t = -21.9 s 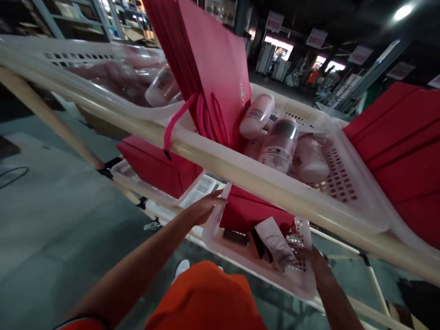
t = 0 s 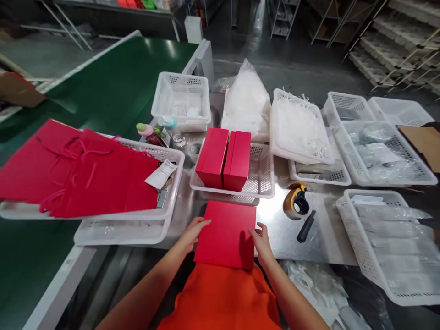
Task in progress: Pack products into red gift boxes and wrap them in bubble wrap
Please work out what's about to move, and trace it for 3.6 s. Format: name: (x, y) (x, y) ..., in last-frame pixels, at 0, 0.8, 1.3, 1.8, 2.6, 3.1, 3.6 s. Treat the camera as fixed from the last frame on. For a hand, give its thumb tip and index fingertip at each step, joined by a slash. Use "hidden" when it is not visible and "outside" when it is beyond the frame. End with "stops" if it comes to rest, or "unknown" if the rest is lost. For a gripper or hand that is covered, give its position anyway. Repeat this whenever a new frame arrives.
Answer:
red gift box: (227, 234) (224, 237) (226, 230) (226, 236) (220, 236) (218, 235) (265, 273)
right hand: (249, 226)/(252, 226) (247, 232)/(249, 227) (247, 222)/(256, 217) (246, 228)/(254, 219) (245, 225)/(249, 218) (249, 211)/(247, 208) (321, 212)/(291, 213)

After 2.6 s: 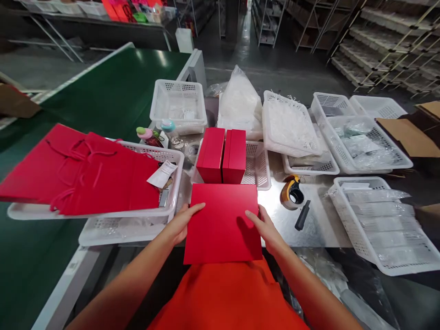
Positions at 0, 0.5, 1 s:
red gift box: (223, 223) (221, 222) (266, 239)
left hand: (209, 203)/(203, 203) (198, 189)/(200, 200) (217, 246)/(226, 195)
right hand: (245, 210)/(249, 206) (249, 197)/(246, 197) (309, 189)/(286, 196)

